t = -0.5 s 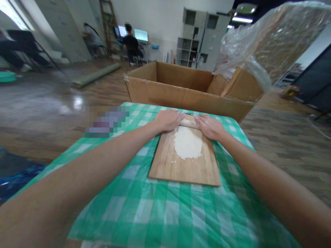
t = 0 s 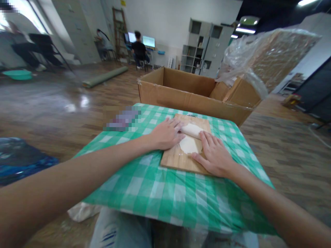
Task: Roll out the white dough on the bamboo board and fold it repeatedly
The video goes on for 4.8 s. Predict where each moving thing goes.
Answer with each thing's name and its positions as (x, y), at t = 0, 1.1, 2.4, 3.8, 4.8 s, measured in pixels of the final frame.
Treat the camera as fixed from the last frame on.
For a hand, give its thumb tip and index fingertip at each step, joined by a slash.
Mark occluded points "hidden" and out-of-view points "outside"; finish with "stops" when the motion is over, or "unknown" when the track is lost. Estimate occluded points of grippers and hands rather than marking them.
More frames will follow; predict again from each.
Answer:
wooden rolling pin: (191, 132) (193, 128) (193, 127) (185, 130) (190, 129)
left hand: (184, 136)/(184, 127) (186, 124)/(185, 122) (191, 119)/(187, 121) (182, 125)/(173, 120) (187, 121)/(182, 114)
right hand: (192, 154)/(200, 133) (196, 134)/(200, 128) (201, 130)/(198, 129) (191, 120)/(189, 120) (201, 127)/(198, 127)

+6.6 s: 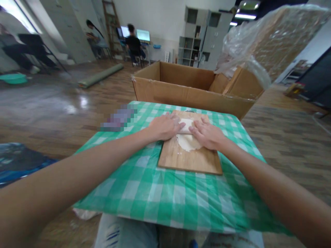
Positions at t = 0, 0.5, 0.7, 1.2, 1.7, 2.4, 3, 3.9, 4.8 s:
wooden rolling pin: (186, 130) (187, 132) (188, 138) (186, 149) (186, 156) (179, 161) (233, 141) (221, 131) (221, 131)
white dough sheet: (189, 136) (188, 136) (188, 134) (191, 136) (191, 136) (191, 136) (190, 136) (192, 115) (181, 137)
left hand: (184, 125)/(180, 121) (184, 125)/(179, 124) (185, 134)/(178, 125) (184, 165)/(177, 138) (181, 180)/(177, 148) (186, 133)/(187, 126) (191, 133)/(187, 124) (190, 116)/(187, 118) (183, 116)/(185, 120)
right hand: (190, 130)/(191, 125) (193, 131)/(191, 125) (192, 144)/(193, 132) (192, 171)/(195, 145) (192, 190)/(195, 155) (203, 170)/(203, 169) (238, 149)/(241, 156) (192, 123)/(189, 118) (188, 117)/(183, 121)

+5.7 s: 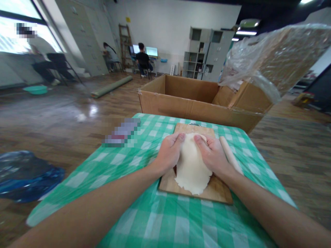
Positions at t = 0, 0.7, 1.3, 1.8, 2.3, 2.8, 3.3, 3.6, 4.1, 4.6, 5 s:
white dough sheet: (193, 165) (195, 158) (191, 174) (188, 170) (189, 169) (190, 162) (188, 164) (188, 164) (186, 167) stops
left hand: (186, 134)/(188, 144) (187, 134)/(189, 143) (198, 146)/(195, 158) (196, 143)/(200, 149) (193, 142)/(195, 151) (190, 139)/(190, 148) (193, 139)/(192, 144) (191, 139)/(189, 145) (194, 142)/(193, 146) stops
right hand: (195, 136)/(192, 145) (202, 132)/(197, 141) (192, 140)/(198, 152) (192, 138)/(189, 149) (196, 137)/(195, 147) (198, 135)/(198, 146) (196, 137)/(197, 145) (195, 140)/(198, 145) (191, 145)/(196, 151) stops

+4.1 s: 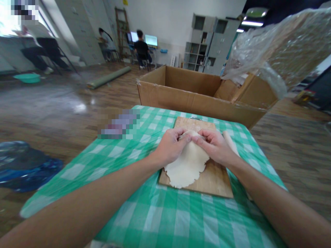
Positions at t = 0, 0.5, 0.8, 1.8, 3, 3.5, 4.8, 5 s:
left hand: (196, 136)/(194, 140) (195, 136)/(194, 142) (195, 135)/(194, 140) (197, 139)/(196, 143) (194, 138)/(192, 144) (197, 143)/(195, 147) (195, 138)/(194, 144) (193, 137)/(192, 142)

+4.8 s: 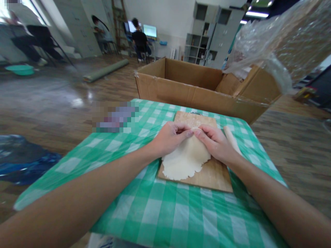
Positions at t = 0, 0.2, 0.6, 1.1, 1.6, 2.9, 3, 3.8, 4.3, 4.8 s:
left hand: (195, 132)/(194, 138) (193, 131)/(192, 137) (194, 130)/(192, 134) (199, 135)/(195, 139) (194, 134)/(191, 138) (195, 134)/(192, 139) (193, 132)/(191, 138) (194, 135)/(189, 138) (195, 135)/(188, 142) (192, 134)/(191, 139)

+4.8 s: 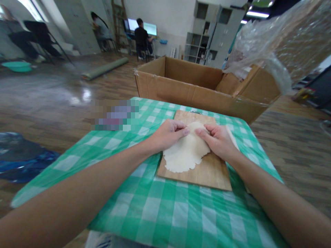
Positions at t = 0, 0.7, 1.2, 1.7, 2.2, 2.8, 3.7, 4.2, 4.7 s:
white dough sheet: (186, 148) (187, 147) (186, 148) (183, 151) (183, 155) (185, 153) (186, 152) (186, 155) (185, 148)
left hand: (192, 132)/(190, 138) (192, 129)/(190, 135) (192, 130)/(189, 132) (194, 131)/(190, 134) (195, 132)/(191, 137) (193, 126)/(191, 131) (194, 126)/(192, 129) (195, 132)/(193, 133) (192, 125)/(189, 126)
right hand: (195, 130)/(196, 138) (201, 125)/(199, 135) (197, 129)/(197, 135) (195, 130)/(195, 136) (194, 132)/(195, 137) (197, 129)/(196, 134) (197, 129)/(195, 132) (194, 131)/(195, 136) (199, 127)/(197, 132)

